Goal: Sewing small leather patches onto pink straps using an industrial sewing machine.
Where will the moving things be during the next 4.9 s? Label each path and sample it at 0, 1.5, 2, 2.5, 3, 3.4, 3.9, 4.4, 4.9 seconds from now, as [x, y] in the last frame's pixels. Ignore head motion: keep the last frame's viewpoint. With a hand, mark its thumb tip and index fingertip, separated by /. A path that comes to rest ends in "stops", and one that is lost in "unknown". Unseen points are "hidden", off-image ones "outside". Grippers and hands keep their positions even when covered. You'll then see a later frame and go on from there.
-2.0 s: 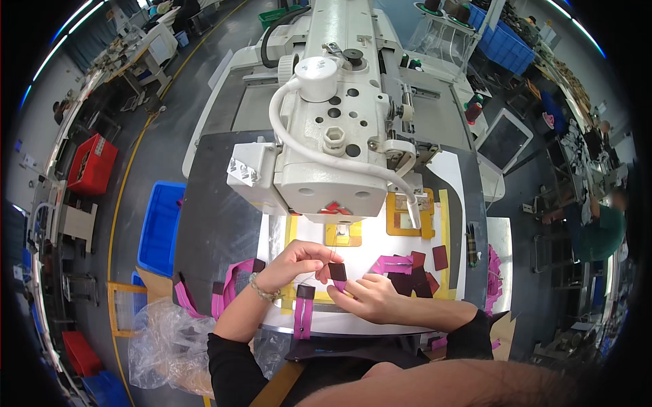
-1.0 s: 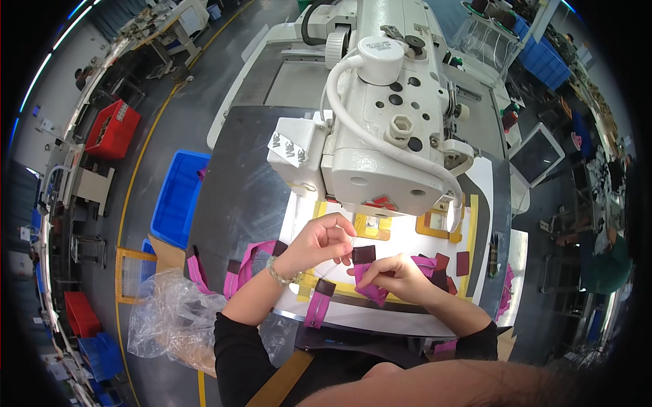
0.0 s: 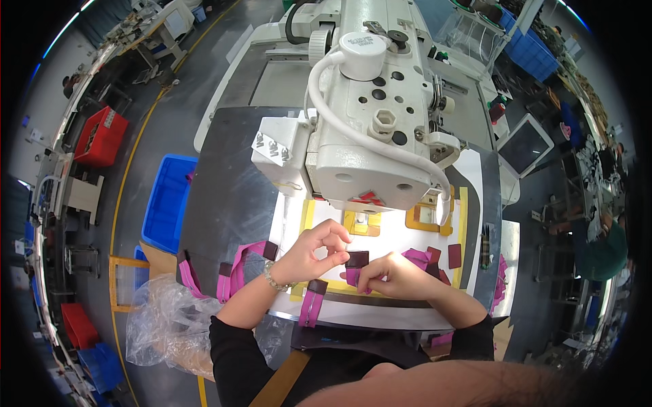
pink strap with leather end patch: [361, 279] [362, 273] [311, 271] [311, 271] [312, 275] [294, 256] [257, 223] [227, 225] [237, 213]
pink strap with leather end patch: [312, 304] [312, 304] [278, 252] [226, 275] [236, 278] [183, 232] [185, 176] [219, 186] [206, 199]
pink strap with leather end patch: [242, 255] [242, 255] [242, 255] [223, 286] [212, 305] [162, 275] [168, 225] [183, 225] [171, 217]
pink strap with leather end patch: [189, 279] [189, 279] [189, 279] [206, 300] [220, 316] [174, 309] [171, 243] [184, 247] hidden
left hand: [346, 257]/[345, 241] [345, 257]/[358, 238] [292, 286]/[280, 244] [215, 280]/[179, 259] [217, 296]/[216, 286] [152, 239]/[149, 228] [153, 167]/[150, 162] [183, 215]/[177, 207] [230, 234]/[230, 215]
right hand: [370, 286]/[363, 291] [372, 286]/[350, 279] [418, 281]/[407, 267] [411, 287]/[401, 273] [348, 271]/[344, 262] [309, 264]/[311, 261] [254, 220]/[254, 220] [328, 278]/[315, 257] [447, 270]/[452, 250]

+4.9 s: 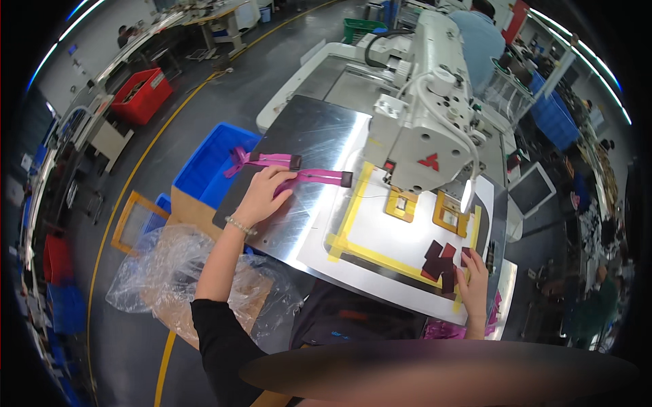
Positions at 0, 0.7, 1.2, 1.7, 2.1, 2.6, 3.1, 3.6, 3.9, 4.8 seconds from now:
pile of dark red leather patches: [443, 265] [417, 258] [418, 250] stops
small dark leather patch: hidden hidden [410, 262] [406, 242] [410, 249] [409, 237] [406, 236] [405, 239] stops
left hand: [286, 192]/[291, 176] [396, 272]/[414, 251] [387, 276]/[394, 266] [399, 249]/[405, 248] [402, 254]/[408, 245] [404, 239]/[402, 239] [404, 238]/[398, 238] [405, 243]/[401, 245] [406, 242]/[402, 246] [410, 244]/[409, 248]
right hand: [458, 271]/[464, 254] [411, 275]/[420, 251] [427, 241]/[424, 230] [414, 244]/[411, 248] [414, 243]/[414, 246] [406, 250]/[410, 241] [406, 245]/[408, 243] [409, 247]/[410, 247] stops

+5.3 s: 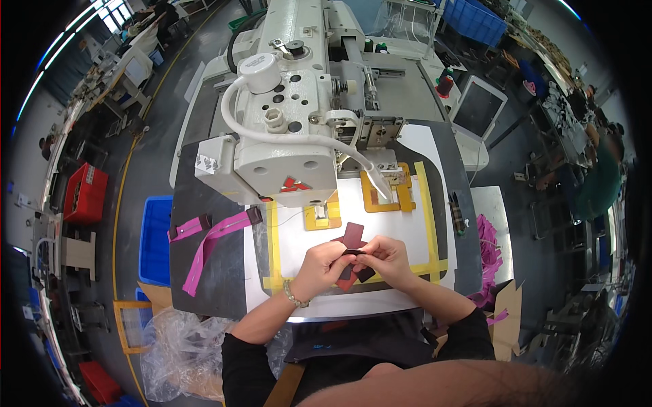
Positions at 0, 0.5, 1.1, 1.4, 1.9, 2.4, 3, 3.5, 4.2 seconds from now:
small dark leather patch: [352, 252] [352, 252] [351, 246] [350, 245] [347, 241] [346, 240] [349, 242] stops
left hand: [352, 257]/[349, 258] [350, 256]/[346, 257] [349, 250]/[341, 255] [349, 249]/[343, 252] [347, 246]/[345, 245] [349, 244]/[345, 245] [344, 240]/[336, 251] [343, 241]/[336, 251] [348, 244]/[342, 248]

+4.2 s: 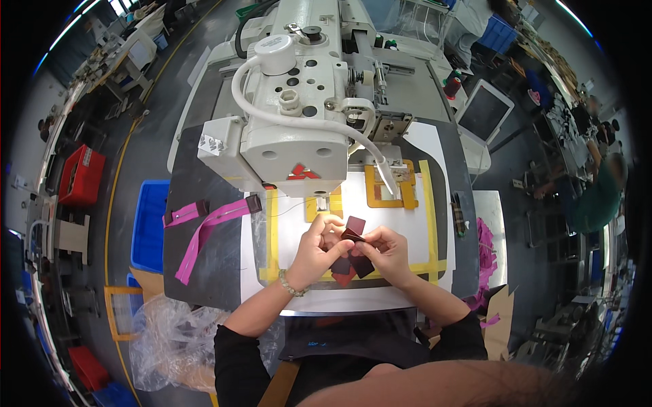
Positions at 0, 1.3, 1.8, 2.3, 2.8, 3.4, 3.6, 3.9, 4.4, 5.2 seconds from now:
right hand: [358, 244]/[362, 243] [357, 245]/[358, 242] [356, 243]/[358, 240] [358, 246]/[359, 245] [353, 252]/[356, 251] [355, 250]/[361, 251] stops

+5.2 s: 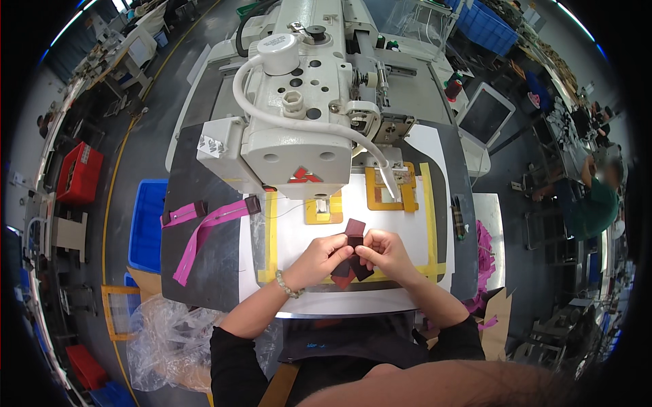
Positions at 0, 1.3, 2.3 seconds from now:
small dark leather patch: [354, 241] [335, 230] [326, 201]
left hand: [350, 248]/[344, 253] [334, 229]/[327, 237] [324, 228]/[326, 210]
right hand: [356, 251]/[363, 255] [342, 236]/[346, 239] [343, 210]/[333, 204]

